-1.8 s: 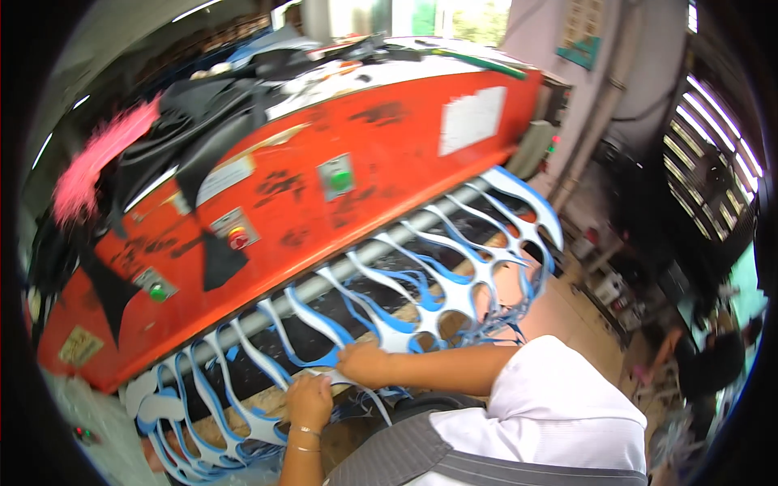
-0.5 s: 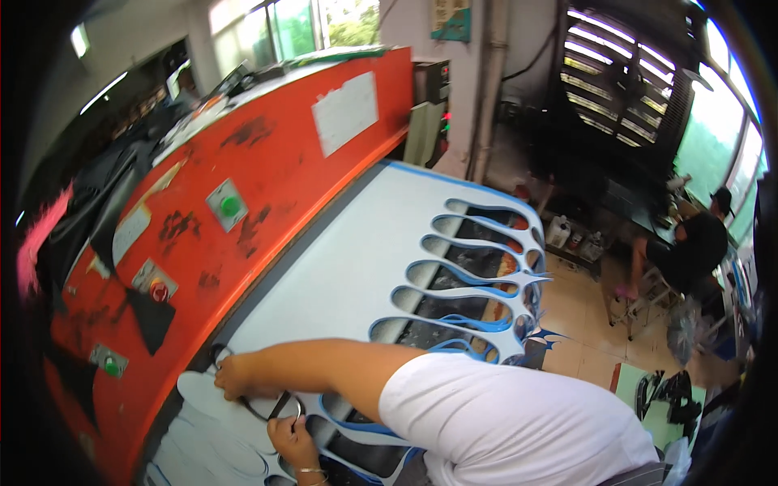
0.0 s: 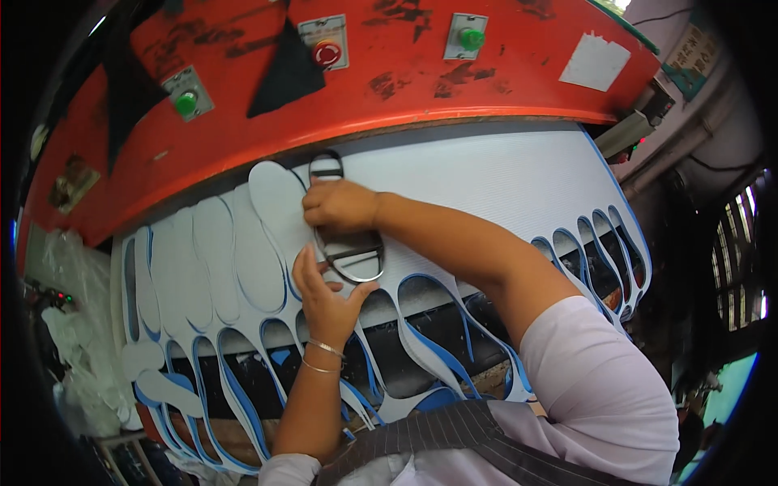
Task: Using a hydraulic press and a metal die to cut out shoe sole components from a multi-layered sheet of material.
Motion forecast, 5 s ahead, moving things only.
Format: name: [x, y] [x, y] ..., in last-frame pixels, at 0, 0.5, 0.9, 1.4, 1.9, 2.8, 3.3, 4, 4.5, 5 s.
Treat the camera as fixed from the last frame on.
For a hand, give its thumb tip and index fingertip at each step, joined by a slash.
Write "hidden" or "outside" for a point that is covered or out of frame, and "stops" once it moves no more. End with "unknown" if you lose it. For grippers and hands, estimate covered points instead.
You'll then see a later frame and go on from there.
sole-shaped metal cutting die: [345, 219] [410, 195] [386, 209] [389, 213] [418, 247] [400, 263] [394, 268] [380, 231] [389, 231] [481, 175]
white and blue layered sheet: [365, 267] [365, 267] [365, 267] [372, 282] [395, 310] [397, 338] [366, 336] [383, 271] stops
left hand: [370, 282]/[320, 248] [374, 209]/[360, 199] [345, 196]/[343, 176] [347, 198]/[344, 183] [134, 218]/[150, 232] [442, 412]/[424, 414] [411, 331]/[409, 318] [405, 307]/[398, 299] [414, 286]/[405, 270] [407, 232]/[385, 206]
right hand: [322, 229]/[318, 224] [413, 157]/[422, 154] [390, 213]/[403, 167] [414, 286]/[411, 231] [612, 69]/[626, 51] [459, 410]/[457, 393] [433, 335]/[427, 310] [419, 305]/[415, 298] [380, 236]/[374, 232] [473, 147]/[478, 133]

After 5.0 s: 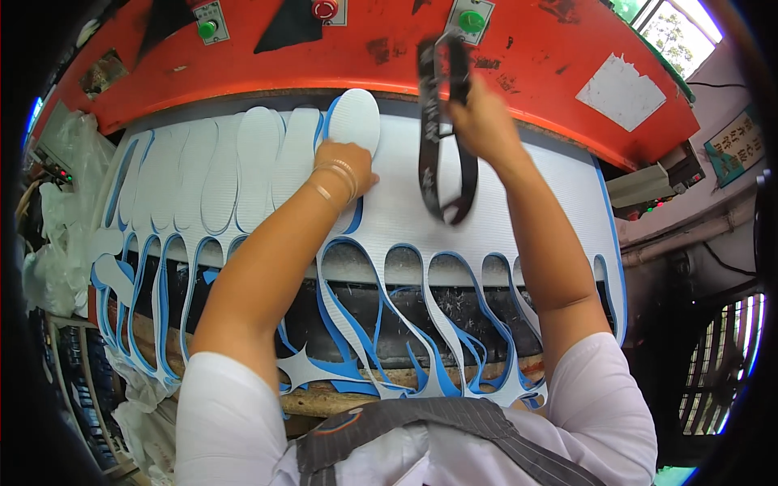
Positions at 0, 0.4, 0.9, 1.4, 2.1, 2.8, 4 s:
sole-shaped metal cutting die: [446, 129] [402, 168] [396, 172] [382, 182] [395, 172] [403, 165] [419, 157]
white and blue layered sheet: [365, 243] [365, 243] [352, 232] [314, 241] [345, 331] [368, 219] [419, 212]
left hand: [367, 175]/[358, 148] [359, 183]/[369, 159] [360, 191]/[367, 166] [98, 91]/[113, 97] [360, 395]/[344, 395] [417, 239]/[407, 226] [421, 197]/[409, 165]
right hand: [446, 102]/[458, 94] [394, 153]/[413, 130] [408, 250]/[416, 206] [500, 69]/[535, 64] [440, 384]/[465, 369] [429, 232]/[429, 208] [399, 152]/[395, 143]

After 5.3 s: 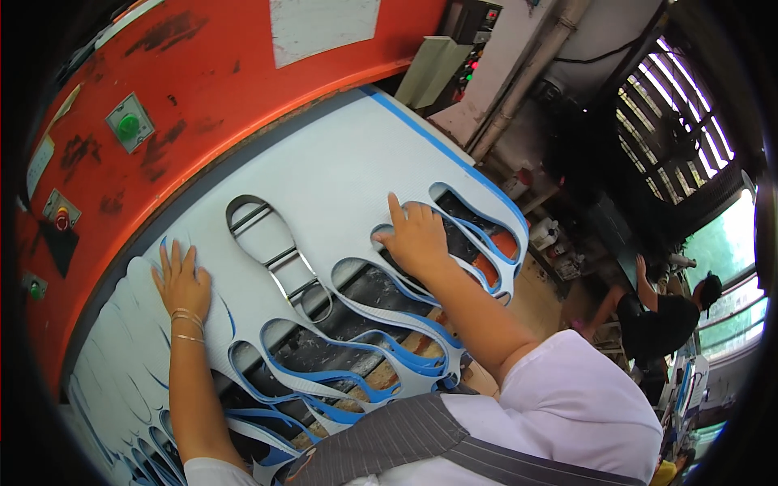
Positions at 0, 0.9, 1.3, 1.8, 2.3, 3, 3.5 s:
sole-shaped metal cutting die: [277, 256] [229, 281] [217, 295] [131, 329] hidden hidden [233, 292]
white and blue layered sheet: [304, 298] [238, 359] [224, 373] [142, 410] [321, 305] [365, 276] [238, 394]
left hand: [195, 274]/[187, 246] [194, 292]/[182, 266] [188, 299]/[183, 284] unknown
right hand: [376, 238]/[393, 198] [276, 349]/[249, 306] [269, 353]/[233, 306] [87, 226]/[96, 205] [297, 347]/[303, 310] [449, 372]/[436, 332] [298, 325]/[288, 321]

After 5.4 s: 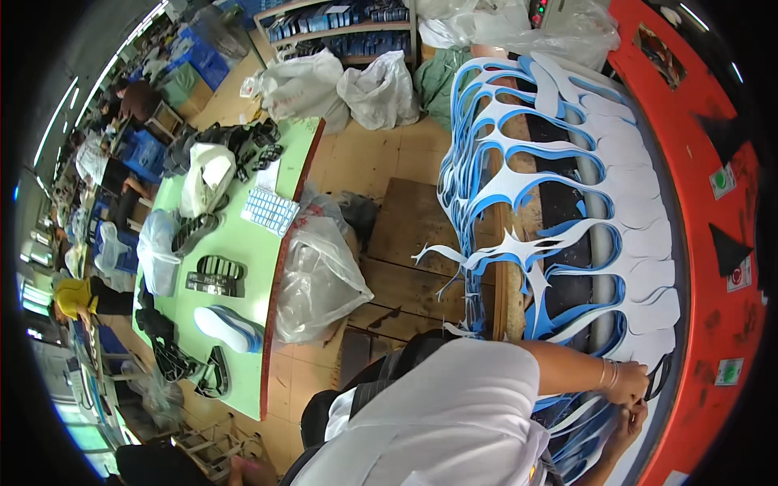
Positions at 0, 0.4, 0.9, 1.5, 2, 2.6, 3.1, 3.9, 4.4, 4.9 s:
sole-shaped metal cutting die: [652, 386] [640, 383] [630, 397] [608, 428] [622, 413] [631, 380] [661, 394] [661, 394] [661, 394] [664, 386]
white and blue layered sheet: [596, 304] [596, 304] [596, 304] [596, 304] [596, 304] [620, 327] [655, 341] [592, 383] [665, 410] [680, 406]
left hand: [619, 407]/[617, 401] [602, 407]/[605, 404] [602, 420]/[623, 381] [619, 367]/[626, 349] [625, 352]/[636, 348] [621, 361]/[631, 360] [680, 112]/[672, 91] [548, 391]/[551, 381] [596, 397]/[596, 384] [627, 396]/[630, 386]
right hand: [619, 409]/[621, 406] [632, 394]/[640, 374] [635, 389]/[638, 384] [628, 424]/[628, 427] [580, 427]/[599, 426] [591, 395]/[613, 396] [687, 377]/[695, 388] [525, 398]/[550, 414] [590, 419]/[589, 415] [633, 369]/[649, 336]

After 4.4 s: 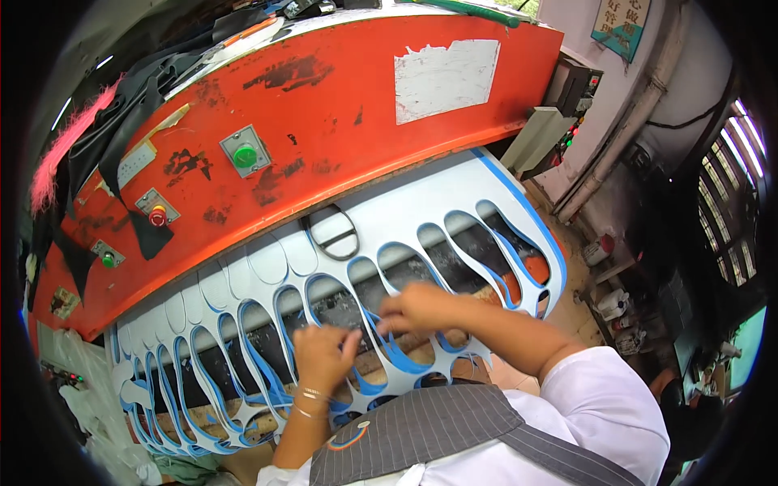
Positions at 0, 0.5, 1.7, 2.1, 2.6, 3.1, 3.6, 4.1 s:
sole-shaped metal cutting die: [329, 228] [329, 216] [360, 208] [366, 214] hidden hidden hidden [441, 219]
white and blue layered sheet: [328, 286] [319, 250] [319, 250] [310, 279] [292, 286] [422, 273] [493, 246] [503, 250]
left hand: [361, 336]/[350, 338] [356, 261]/[345, 265] [335, 207]/[332, 193] [343, 208]/[340, 202] [112, 286]/[102, 294] [222, 295]/[215, 290] [415, 282]/[391, 281] [437, 308]/[415, 303]
right hand: [382, 333]/[384, 317] [337, 238]/[300, 236] [399, 270]/[382, 222] [403, 267]/[391, 227] [289, 211]/[297, 177] [383, 297]/[394, 278] [405, 313]/[409, 282] [441, 335]/[438, 315]

